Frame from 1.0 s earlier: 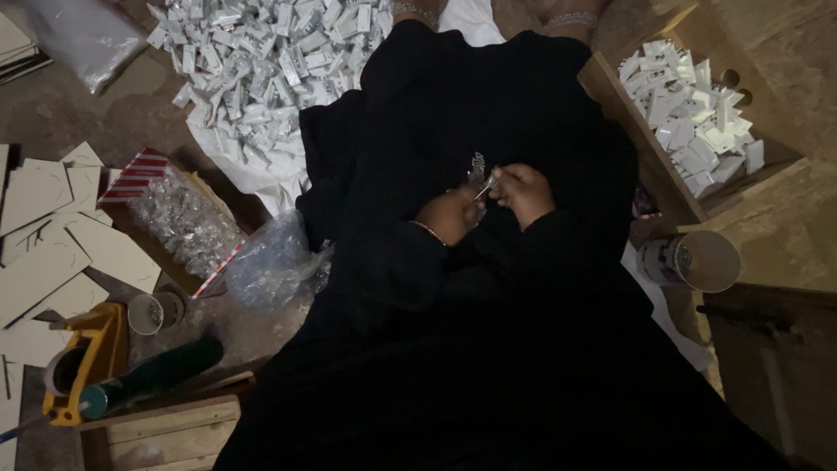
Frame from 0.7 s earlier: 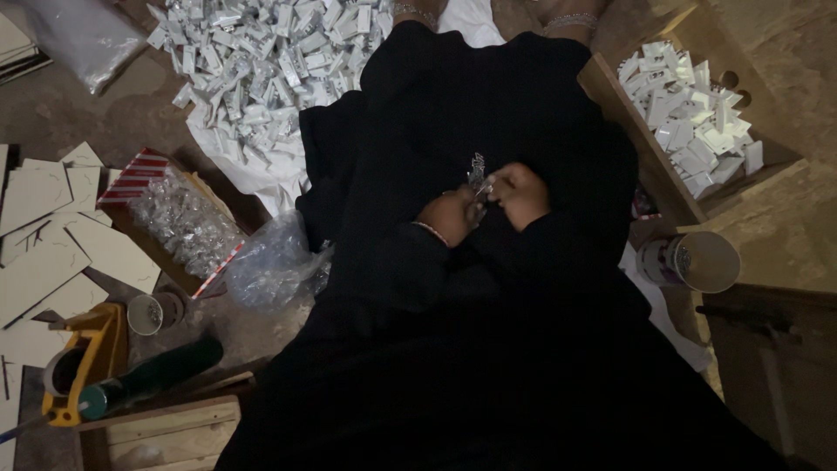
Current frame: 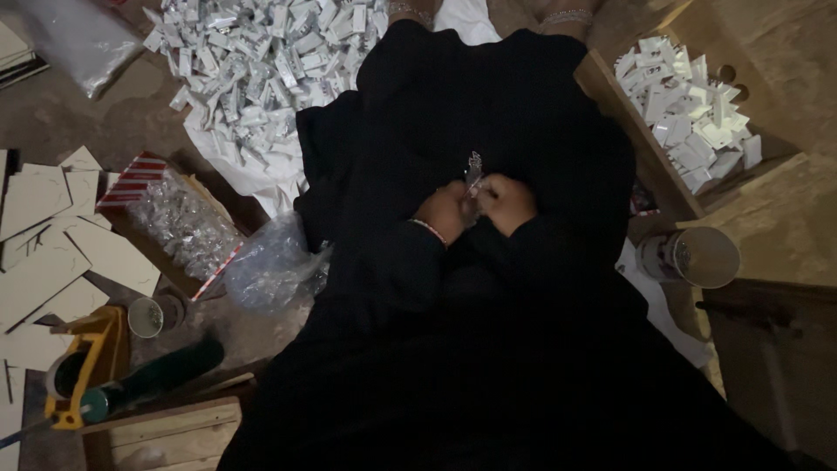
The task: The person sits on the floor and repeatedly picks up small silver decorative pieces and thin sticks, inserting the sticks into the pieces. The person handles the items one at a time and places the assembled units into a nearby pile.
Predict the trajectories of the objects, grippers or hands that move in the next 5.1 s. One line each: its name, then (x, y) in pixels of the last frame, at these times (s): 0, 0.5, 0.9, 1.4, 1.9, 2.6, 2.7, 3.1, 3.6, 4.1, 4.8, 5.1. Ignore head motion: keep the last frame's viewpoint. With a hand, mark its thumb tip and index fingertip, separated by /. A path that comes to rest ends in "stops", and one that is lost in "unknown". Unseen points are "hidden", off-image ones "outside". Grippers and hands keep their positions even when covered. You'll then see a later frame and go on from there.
thin white stick-like piece: (468, 191) (458, 169) (463, 174) (448, 165) (457, 171) (446, 162) (448, 164) (455, 171) (457, 172) (460, 173) (468, 174) hidden
left hand: (469, 203)/(466, 200) (463, 186)/(464, 184) (467, 194)/(470, 194) (452, 182)/(452, 181) (462, 194)/(465, 186) (457, 185)/(459, 183) (462, 187)/(461, 185) (472, 191)/(468, 188) (472, 194)/(466, 195) (468, 195)/(469, 196) stops
right hand: (478, 191)/(474, 192) (483, 205)/(480, 205) (483, 192)/(480, 192) (480, 198)/(481, 198) (480, 189)/(481, 187) (480, 214)/(487, 208) (482, 214)/(490, 210) (481, 186)/(478, 189) (479, 187)/(476, 190) (481, 187)/(478, 188) (476, 196)/(471, 196) (476, 172)/(474, 179)

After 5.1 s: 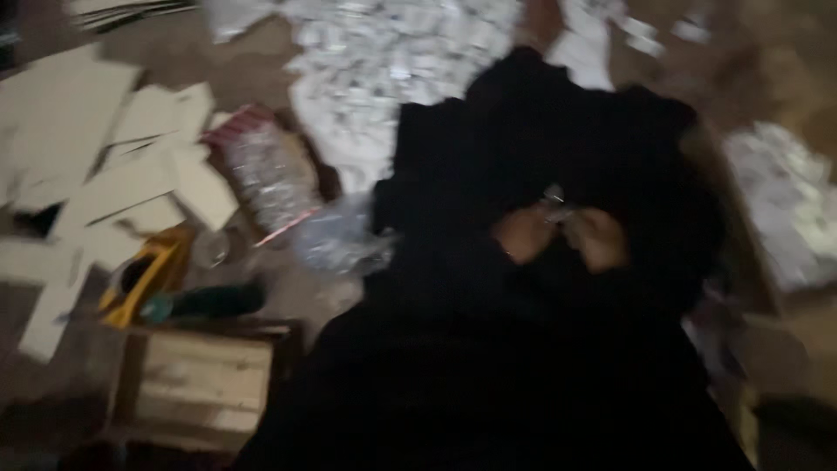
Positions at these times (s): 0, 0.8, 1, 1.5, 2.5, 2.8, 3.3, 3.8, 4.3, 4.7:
shiny silvery translucent piece: (557, 213) (551, 207) (553, 206) (561, 214) (560, 226) stops
right hand: (565, 211)/(560, 217) (570, 218)/(570, 220) (562, 220)/(562, 218) (568, 222)/(566, 217) (567, 236)/(563, 236) (568, 241)/(564, 245) (576, 235)/(576, 233) (573, 236)/(569, 237) (576, 235)/(570, 234) (579, 231)/(574, 228)

